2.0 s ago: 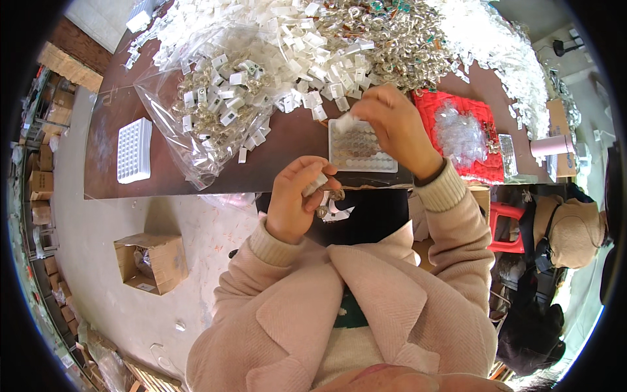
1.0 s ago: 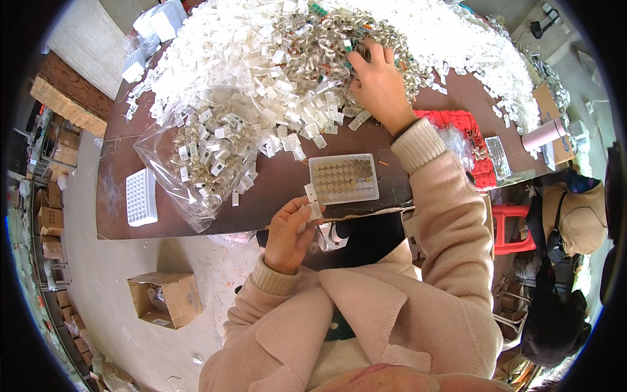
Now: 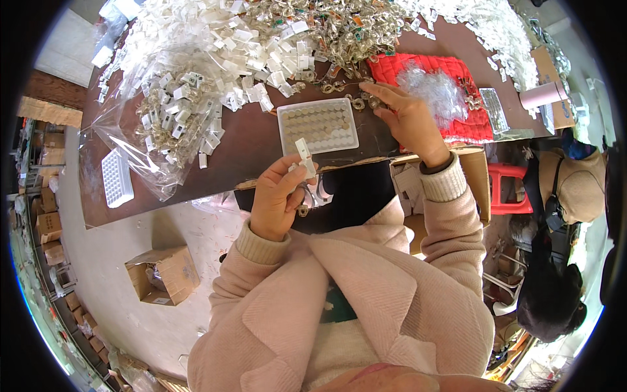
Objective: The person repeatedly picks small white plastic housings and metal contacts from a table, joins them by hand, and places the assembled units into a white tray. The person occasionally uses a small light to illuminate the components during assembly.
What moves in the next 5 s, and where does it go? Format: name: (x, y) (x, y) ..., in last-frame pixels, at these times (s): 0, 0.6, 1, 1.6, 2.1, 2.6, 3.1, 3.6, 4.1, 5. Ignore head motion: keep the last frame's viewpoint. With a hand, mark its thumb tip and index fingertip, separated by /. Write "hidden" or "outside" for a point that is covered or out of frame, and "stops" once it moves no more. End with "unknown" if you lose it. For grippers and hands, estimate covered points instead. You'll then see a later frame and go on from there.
white hinged plastic housing: (306, 158) (311, 158) (313, 152) (299, 144) (285, 167) (283, 168) (282, 161) (282, 159) (287, 159) (294, 154)
coiled LED wire with circuit board: hidden (389, 102) (394, 81) (392, 76) (306, 178) (304, 185) (304, 174) (303, 195) stops
left hand: (297, 169)/(303, 157) (304, 169)/(313, 159) (308, 163)/(314, 153) (295, 154)/(297, 142) (300, 188)/(288, 166) (299, 191)/(284, 172) (293, 179)/(282, 164) (290, 184)/(281, 171) (282, 175)/(280, 165) (292, 174)/(290, 162)
right hand: (382, 106)/(368, 81) (383, 103)/(387, 94) (395, 83)/(396, 77) (389, 85)/(387, 72) (319, 180)/(311, 168) (313, 193)/(303, 176) (316, 184)/(308, 164) (310, 187)/(306, 175) (331, 136)/(327, 128) (315, 171)/(309, 159)

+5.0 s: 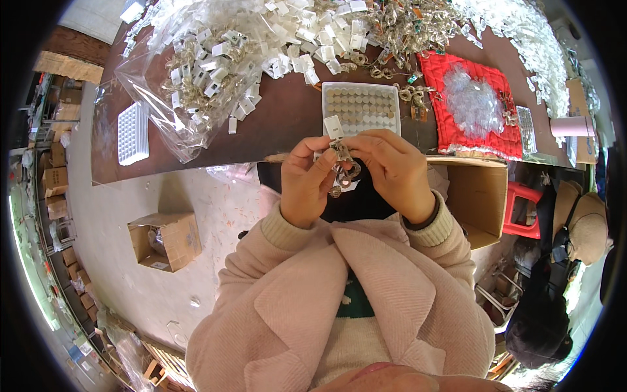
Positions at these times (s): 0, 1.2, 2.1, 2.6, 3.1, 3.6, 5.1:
white hinged plastic housing: (335, 133) (324, 133) (347, 148) (340, 156) (354, 157) (369, 162) (372, 164)
coiled LED wire with circuit board: (343, 176) (334, 177) (348, 194) (348, 199) (357, 198) (376, 191) (378, 193)
left hand: (330, 154)/(330, 141) (316, 152)/(320, 143) (330, 158)/(339, 150) (323, 150)/(341, 141) (343, 155)/(353, 149) (358, 158)/(367, 150) (360, 160)/(371, 154)
right hand: (356, 155)/(353, 141) (342, 145)/(339, 137) (358, 143)/(352, 132) (352, 170)/(349, 161) (368, 184)/(365, 167) (455, 139)/(461, 127) (457, 124)/(459, 117)

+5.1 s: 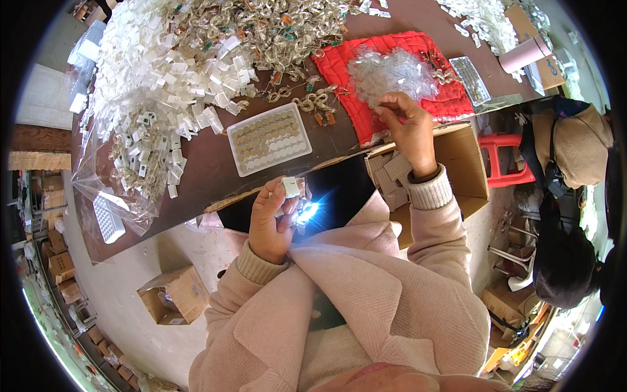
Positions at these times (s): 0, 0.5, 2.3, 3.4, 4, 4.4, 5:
coiled LED wire with circuit board: (306, 212) (307, 212) (292, 216) hidden hidden hidden hidden
coiled LED wire with circuit board: hidden hidden hidden (303, 143) (281, 166) (290, 161) (273, 176)
white hinged plastic housing: hidden hidden hidden hidden (208, 117) (213, 118) (253, 176)
left hand: (276, 188)/(289, 177) (280, 186)/(295, 179) (283, 189)/(287, 182) (302, 155)/(293, 133) (217, 134)/(222, 122) (207, 118)/(205, 118) (262, 188)/(256, 176)
right hand: (379, 108)/(379, 100) (382, 103)/(384, 95) (319, 156)/(315, 142) (311, 146)/(308, 128) (293, 165)/(284, 155) (298, 164)/(292, 154) (284, 179)/(278, 169)

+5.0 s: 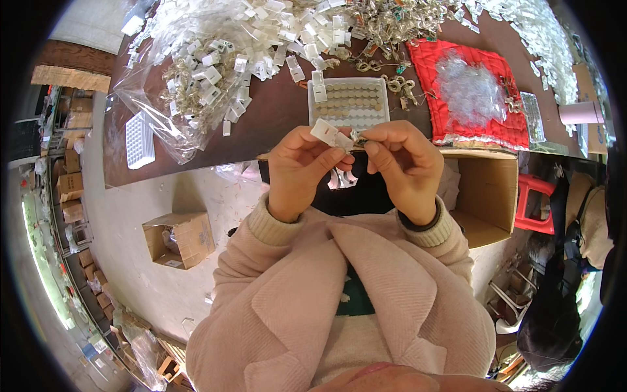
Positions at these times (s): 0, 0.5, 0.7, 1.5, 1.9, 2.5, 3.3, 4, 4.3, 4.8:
coiled LED wire with circuit board: (359, 140) (342, 153) (335, 154) (329, 165) (334, 164) (329, 168) (321, 174) (321, 176) (326, 184) (334, 194)
white hinged plastic housing: (331, 135) (326, 144) (320, 134) (313, 128) (305, 129) (313, 128) (307, 131) (307, 131) (316, 136) (332, 144)
left hand: (338, 149)/(334, 135) (334, 162)/(323, 144) (327, 161)/(314, 144) (316, 156)/(305, 142) (301, 146)/(300, 135) (304, 144)/(304, 132) (301, 146)/(299, 136) (300, 148)/(300, 138) (303, 149)/(307, 140) (312, 153)/(321, 144)
right hand: (368, 148)/(367, 135) (353, 157)/(348, 145) (347, 166)/(342, 151) (333, 166)/(330, 148) (353, 139)/(349, 124) (344, 124)/(340, 116) (332, 142)/(320, 129) (322, 141)/(317, 132) (329, 149)/(323, 140) (338, 134)/(335, 122)

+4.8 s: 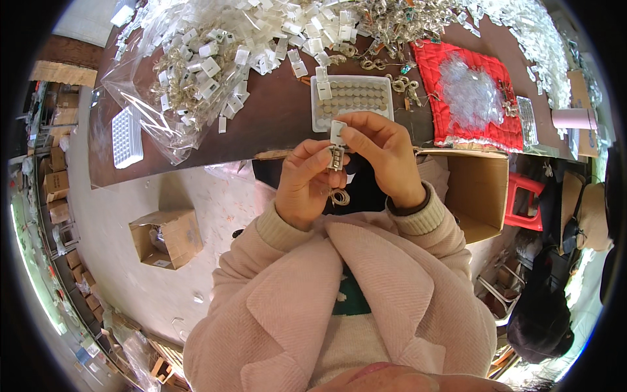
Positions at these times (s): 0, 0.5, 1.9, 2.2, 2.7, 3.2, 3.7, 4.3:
coiled LED wire with circuit board: (338, 196) (341, 191) (365, 193) (356, 192) (351, 195) (352, 198) hidden hidden
white hinged plastic housing: (337, 144) (333, 151) (368, 160) (364, 161) (361, 167) (359, 170) (300, 145) (325, 158)
white hinged plastic housing: (322, 83) (322, 83) (322, 83) (322, 83) (322, 83) (322, 83) (322, 91) (337, 141)
left hand: (317, 154)/(325, 144) (307, 149)/(333, 131) (363, 157)/(366, 149) (355, 163)/(353, 149) (355, 171)/(352, 155) (349, 170)/(348, 155) (291, 135)/(304, 121) (341, 158)/(339, 137)
right hand: (344, 134)/(341, 121) (345, 164)/(340, 151) (439, 136)/(441, 132) (385, 167)/(382, 159) (381, 180)/(382, 173) (374, 168)/(374, 163) (322, 79)/(317, 76) (363, 151)/(364, 141)

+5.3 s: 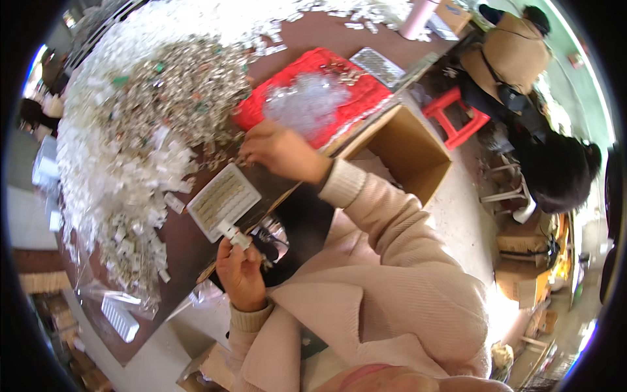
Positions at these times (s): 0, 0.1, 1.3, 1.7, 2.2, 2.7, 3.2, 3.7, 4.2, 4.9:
white hinged plastic housing: hidden hidden (226, 263) (228, 263) (226, 267) (227, 273) (228, 274) (225, 281) hidden hidden
white hinged plastic housing: (234, 235) (236, 234) (221, 237) (223, 235) (221, 248) (226, 252) (215, 251) (216, 261) (215, 254) (222, 233)
coiled LED wire with circuit board: (238, 161) (244, 133) (242, 248) (244, 247) (236, 246) (241, 253) (232, 250) (253, 252) (244, 261) (249, 251)
left hand: (235, 244)/(236, 232) (239, 247)/(237, 232) (229, 252)/(221, 235) (233, 248)/(225, 236) (239, 255)/(223, 243) (243, 260)/(229, 253) (236, 259)/(218, 256) (231, 269)/(217, 269) (221, 267)/(217, 261) (225, 245)/(222, 239)
right hand: (253, 157)/(246, 152) (250, 129)/(243, 123) (258, 245)/(242, 242) (267, 247)/(246, 246) (248, 245)/(239, 240) (248, 249)/(239, 248) (245, 257)/(233, 244) (250, 258)/(240, 250) (244, 266)/(244, 257) (248, 187)/(238, 182)

